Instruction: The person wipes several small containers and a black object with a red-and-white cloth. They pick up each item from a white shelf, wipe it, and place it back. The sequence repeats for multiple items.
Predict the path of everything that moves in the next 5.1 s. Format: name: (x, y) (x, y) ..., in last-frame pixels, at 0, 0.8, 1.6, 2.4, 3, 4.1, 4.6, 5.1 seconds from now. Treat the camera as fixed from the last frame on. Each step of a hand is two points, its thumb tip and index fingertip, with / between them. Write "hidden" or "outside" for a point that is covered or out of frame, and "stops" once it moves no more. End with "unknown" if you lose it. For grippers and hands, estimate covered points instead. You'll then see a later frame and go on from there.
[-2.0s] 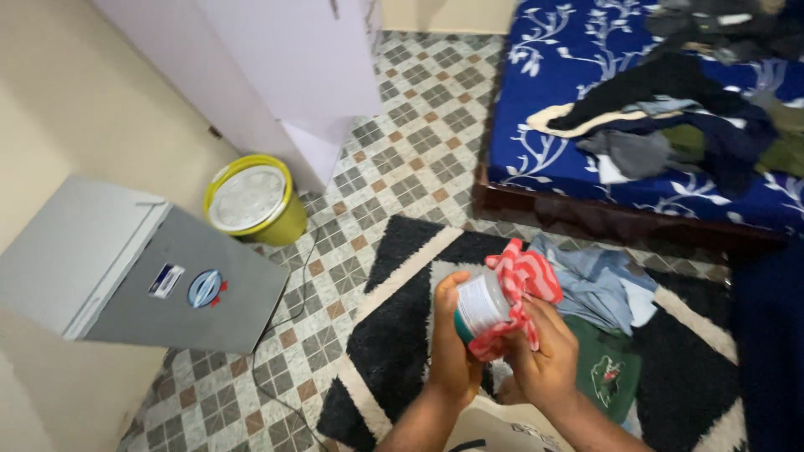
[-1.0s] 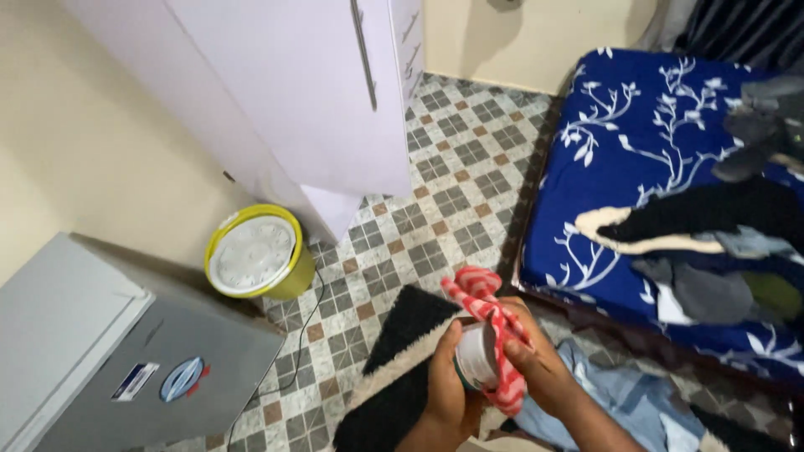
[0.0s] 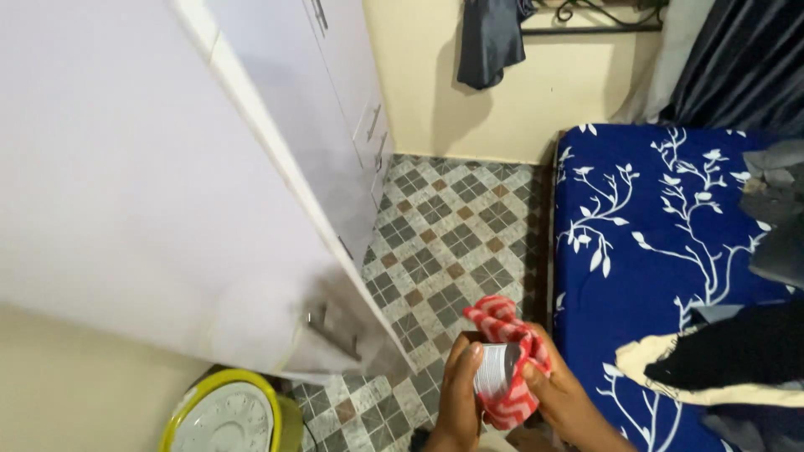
red-and-white striped cloth: (513, 354) (465, 168) (392, 157) (309, 164) (333, 171) (673, 375) outside outside
white jar with teal lid: (494, 368) (456, 164) (349, 107) (63, 197) (92, 156) hidden hidden hidden
left hand: (475, 341)/(496, 339) (466, 169)/(443, 165) (377, 119)/(349, 102) (75, 212)/(27, 220) (249, 177)/(231, 199) (717, 398)/(693, 387) outside outside
right hand: (527, 356)/(510, 322) (474, 177)/(453, 166) (369, 135)/(351, 154) (289, 145)/(288, 175) (308, 152)/(316, 181) (520, 422)/(548, 441) outside outside

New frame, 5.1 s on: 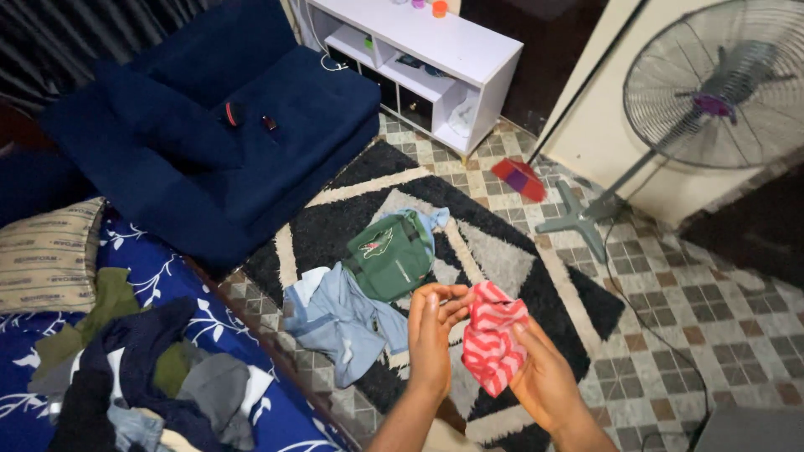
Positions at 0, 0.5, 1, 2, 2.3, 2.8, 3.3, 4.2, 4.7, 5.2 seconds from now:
red-and-white striped cloth: (492, 336) (497, 192) (483, 88) (361, 23) (325, 48) (259, 91) (283, 129) (302, 25) outside outside
small dark red perfume bottle: (268, 123) (268, 123) (268, 123) (268, 123) (268, 123) (268, 123) (282, 125) (287, 52) (322, 25) outside
left hand: (430, 295)/(447, 291) (438, 137)/(454, 137) (426, 53)/(437, 53) (298, 5)/(306, 5) (249, 6)/(256, 9) (195, 30)/(204, 38) (205, 62)/(213, 65) (284, 49)/(281, 49) (313, 17)/(311, 3) outside
right hand: (521, 327)/(503, 308) (519, 171)/(499, 170) (491, 64)/(475, 74) (355, 5)/(347, 18) (318, 35)/(313, 44) (260, 92)/(253, 93) (287, 128)/(278, 129) (308, 21)/(295, 34) outside outside

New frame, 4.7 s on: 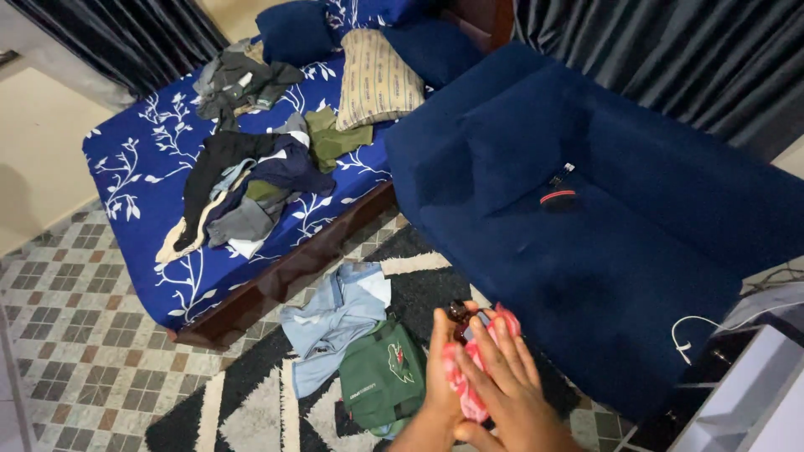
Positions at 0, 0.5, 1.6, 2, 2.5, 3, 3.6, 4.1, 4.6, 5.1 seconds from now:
red-and-white striped cloth: (475, 367) (495, 318) (637, 288) (592, 310) (520, 386) outside outside outside outside outside
small dark red perfume bottle: (461, 324) (498, 366) (572, 325) (626, 362) (512, 396) outside outside outside outside outside
left hand: (437, 311)/(472, 309) (452, 332)/(479, 320) (560, 319)/(566, 305) (658, 367)/(597, 323) (492, 408)/(492, 357) outside outside outside outside outside
right hand: (462, 408)/(473, 336) (509, 318)/(480, 294) (674, 290)/(616, 243) (593, 297)/(572, 287) (538, 391)/(504, 345) outside outside outside outside outside

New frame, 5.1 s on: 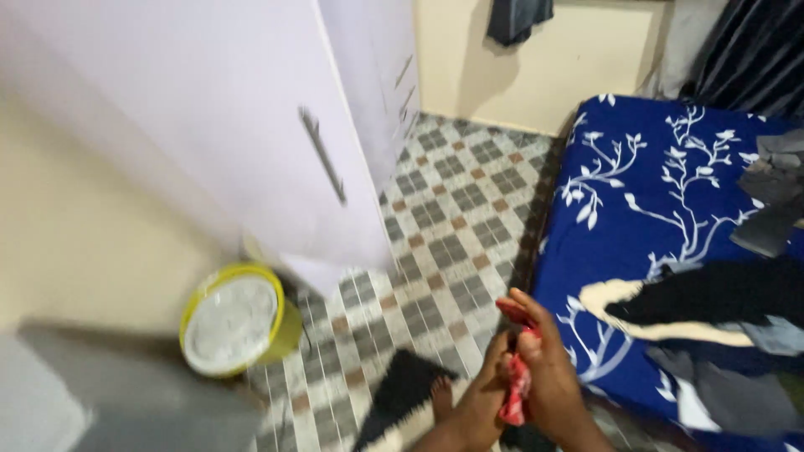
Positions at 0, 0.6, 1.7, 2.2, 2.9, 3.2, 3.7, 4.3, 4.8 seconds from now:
red-and-white striped cloth: (516, 370) (465, 187) (370, 99) (337, 91) (346, 62) (381, 82) (484, 217) (635, 333) outside
small dark red perfume bottle: (497, 369) (438, 157) (194, 8) (177, 15) outside hidden hidden hidden hidden
left hand: (513, 363)/(513, 332) (452, 172)/(439, 151) (201, 23)/(175, 10) (187, 31)/(155, 19) (348, 73)/(326, 76) (398, 66)/(370, 97) (511, 223)/(471, 238) (668, 318)/(663, 364) outside
right hand: (529, 333)/(516, 296) (475, 168)/(454, 161) (363, 83)/(354, 94) (325, 76)/(319, 90) (332, 45)/(321, 65) (358, 66)/(351, 104) (419, 186)/(436, 232) (554, 364)/(596, 391) outside

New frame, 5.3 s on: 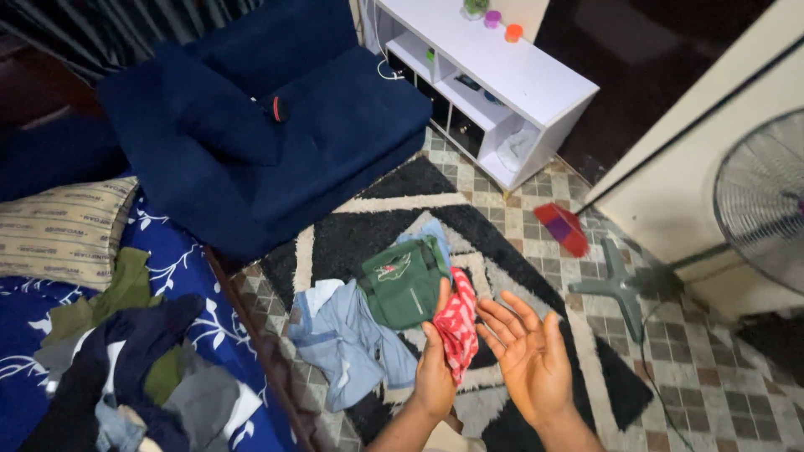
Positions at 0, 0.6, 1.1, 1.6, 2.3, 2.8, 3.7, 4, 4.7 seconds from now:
red-and-white striped cloth: (457, 324) (470, 132) (488, 73) (433, 58) (341, 51) (288, 85) (316, 85) (295, 58) (358, 12)
black oval sponge brush with red stripe: (275, 109) (275, 109) (275, 109) (275, 109) (275, 109) (275, 109) (298, 104) (278, 70) (343, 50)
left hand: (423, 323)/(448, 284) (441, 126)/(459, 112) (470, 69)/(465, 63) (410, 43)/(400, 45) outside (210, 2)/(217, 12) (234, 56)/(237, 70) (249, 39)/(242, 56) (342, 30)/(323, 51)
right hand: (556, 314)/(503, 295) (539, 113)/(498, 115) (507, 68)/(483, 80) (437, 53)/(420, 62) (340, 39)/(334, 49) (276, 80)/(272, 83) (294, 84)/(296, 89) (280, 56)/(279, 66) (362, 9)/(337, 5)

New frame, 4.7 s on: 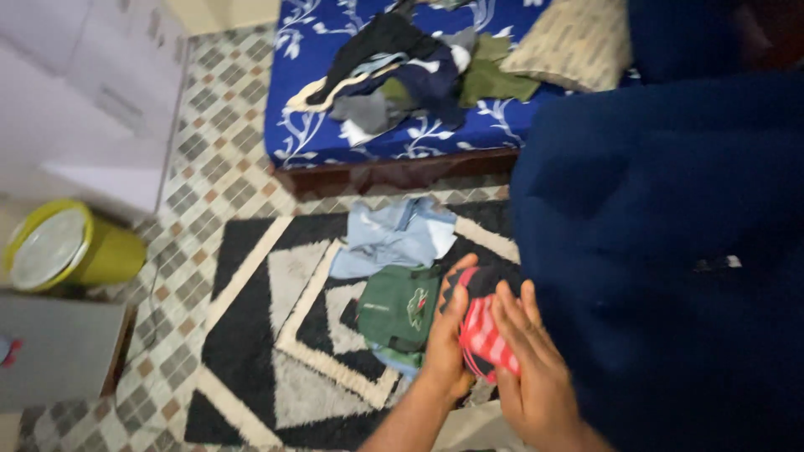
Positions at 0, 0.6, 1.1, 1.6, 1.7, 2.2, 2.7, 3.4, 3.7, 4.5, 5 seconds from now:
red-and-white striped cloth: (486, 336) (407, 267) (435, 211) (413, 282) (424, 296) (427, 277) (274, 267) (12, 313) (19, 240) (14, 90) (12, 39)
black oval sponge brush with red stripe: (484, 301) (436, 341) (445, 286) (401, 257) (398, 261) (353, 271) (252, 297) (96, 348) (86, 278) (56, 127) (52, 73)
left hand: (459, 289)/(471, 262) (409, 324)/(421, 300) (404, 274)/(388, 253) (390, 259)/(380, 249) (370, 261)/(366, 249) (294, 279)/(304, 252) (191, 313)/(191, 294) (19, 352)/(35, 326) (14, 279)/(37, 266) outside/(17, 112) outside/(22, 53)
right hand: (505, 355)/(500, 303) (423, 257)/(405, 246) (443, 238)/(428, 182) (443, 283)/(409, 282) (453, 295)/(421, 297) (425, 267)/(405, 258) (282, 277)/(256, 258) (55, 305)/outside (64, 244)/(10, 234) (46, 108)/(8, 84) (30, 65)/(3, 32)

